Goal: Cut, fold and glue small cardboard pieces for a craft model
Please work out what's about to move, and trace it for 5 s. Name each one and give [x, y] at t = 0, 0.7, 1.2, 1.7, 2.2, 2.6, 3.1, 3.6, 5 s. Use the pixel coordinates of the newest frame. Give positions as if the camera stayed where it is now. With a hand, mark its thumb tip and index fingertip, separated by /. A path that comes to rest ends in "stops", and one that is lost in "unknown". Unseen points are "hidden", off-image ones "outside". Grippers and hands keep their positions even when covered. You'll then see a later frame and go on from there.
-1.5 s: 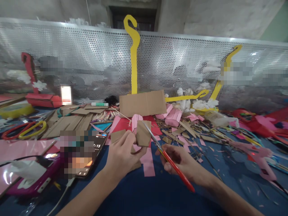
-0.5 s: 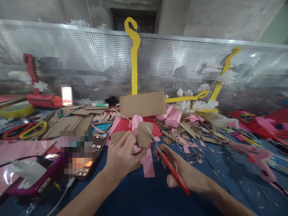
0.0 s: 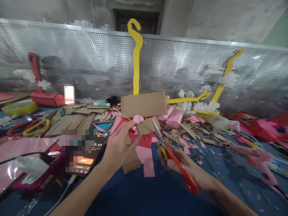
scissors with red and yellow handles: [169, 154] [161, 159] [161, 159] [160, 158] [160, 157] [160, 157] [159, 155] [160, 154] [160, 157]
left hand: [138, 134]/[137, 125] [136, 134]/[138, 123] [137, 135]/[138, 124] [136, 134]/[138, 123] [136, 134]/[139, 123] [136, 134]/[139, 124] [137, 134]/[140, 124] [137, 135]/[138, 124] [142, 139]/[137, 137]
right hand: [168, 161]/[160, 156] [159, 172]/[154, 162] [159, 169]/[155, 160] [157, 169]/[154, 164] [157, 168]/[155, 164] [157, 168]/[155, 165] [155, 168]/[155, 165] [157, 164]/[156, 165] [160, 167]/[155, 166]

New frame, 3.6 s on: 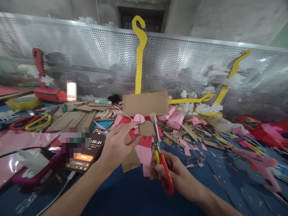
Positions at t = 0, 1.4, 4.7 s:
scissors with red and yellow handles: [160, 154] [160, 158] [176, 142]
left hand: [138, 134]/[139, 123] [142, 138]/[137, 136] unknown
right hand: [157, 165]/[156, 166] [160, 168]/[155, 166] [173, 149]/[178, 147]

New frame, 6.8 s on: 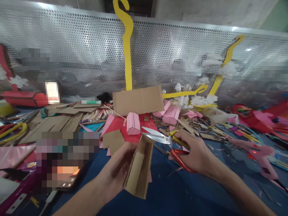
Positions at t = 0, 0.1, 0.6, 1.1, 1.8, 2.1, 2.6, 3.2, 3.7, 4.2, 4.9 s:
right hand: [169, 153]/[173, 143] [169, 155]/[173, 139] [167, 155]/[172, 143] [166, 156]/[171, 143] [165, 155]/[175, 148] [165, 156]/[175, 149] [166, 154]/[177, 150] [166, 151]/[178, 149] [166, 150]/[180, 150] [167, 150]/[181, 150] [169, 147]/[175, 139]

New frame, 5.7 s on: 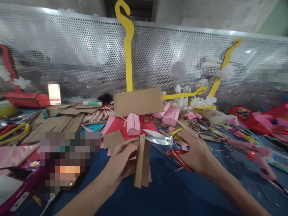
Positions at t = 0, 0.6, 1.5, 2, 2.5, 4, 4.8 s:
scissors with red and yellow handles: [171, 143] [173, 144] [174, 145] [174, 139] [171, 146] [165, 143] [165, 143]
folded cardboard trough with end cap: [142, 161] [141, 162] [139, 162] [135, 158] [137, 162] [154, 186] [152, 187]
left hand: [141, 142]/[142, 142] [140, 142]/[142, 141] [141, 142]/[143, 142] [138, 139]/[150, 145] [152, 158]/[151, 149] [152, 157]/[153, 159] [148, 157]/[152, 161]
right hand: [168, 149]/[173, 140] [169, 149]/[178, 147] [170, 146]/[182, 149] [170, 144]/[179, 142] [166, 148]/[175, 145] [158, 157]/[157, 157] [157, 158]/[155, 161]

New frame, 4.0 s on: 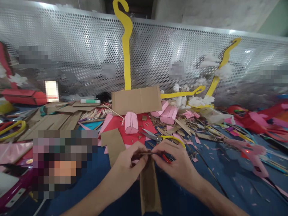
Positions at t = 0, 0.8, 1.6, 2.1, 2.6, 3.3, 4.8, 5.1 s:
folded cardboard trough with end cap: [149, 182] [148, 183] [154, 179] [154, 181] [151, 182] [150, 182] [149, 155] [151, 158]
left hand: [149, 154]/[150, 156] [145, 154]/[149, 159] [155, 158]/[156, 155] [157, 165]/[156, 162] [155, 168]/[155, 161] [156, 167]/[157, 161] [145, 156]/[152, 142] [148, 162]/[156, 149]
right hand: [155, 154]/[153, 155] [153, 155]/[151, 158] [159, 148]/[158, 149] [159, 151]/[157, 152] [160, 153]/[158, 155] [160, 153]/[157, 155] [163, 148]/[159, 156] [158, 153]/[159, 159]

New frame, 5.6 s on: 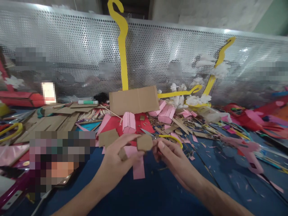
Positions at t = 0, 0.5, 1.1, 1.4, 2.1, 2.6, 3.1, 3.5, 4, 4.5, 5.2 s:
folded cardboard trough with end cap: [140, 145] [128, 140] [115, 133] [115, 129] [107, 125] [129, 142] [133, 137] [138, 144] [137, 149] stops
flat notched cardboard strip: [112, 145] [112, 145] [112, 145] [109, 161] [128, 154] [174, 124] [166, 131] [166, 131] [158, 137] stops
left hand: [141, 149]/[140, 137] [121, 130]/[124, 131] [116, 125]/[120, 123] [117, 125]/[118, 121] [104, 117]/[107, 114] [134, 140]/[133, 129] [136, 143]/[135, 129] [140, 152]/[140, 137] [143, 158]/[140, 142] [142, 160]/[141, 141] [141, 155]/[140, 139]
right hand: [159, 143]/[152, 149] [158, 139]/[153, 140] [140, 165]/[133, 165] [106, 176]/[118, 152] [141, 150]/[138, 149] [162, 136]/[158, 133] [165, 139]/[160, 135] [165, 136]/[161, 133] [154, 146]/[151, 148] [155, 144]/[153, 147] [157, 143]/[153, 146]

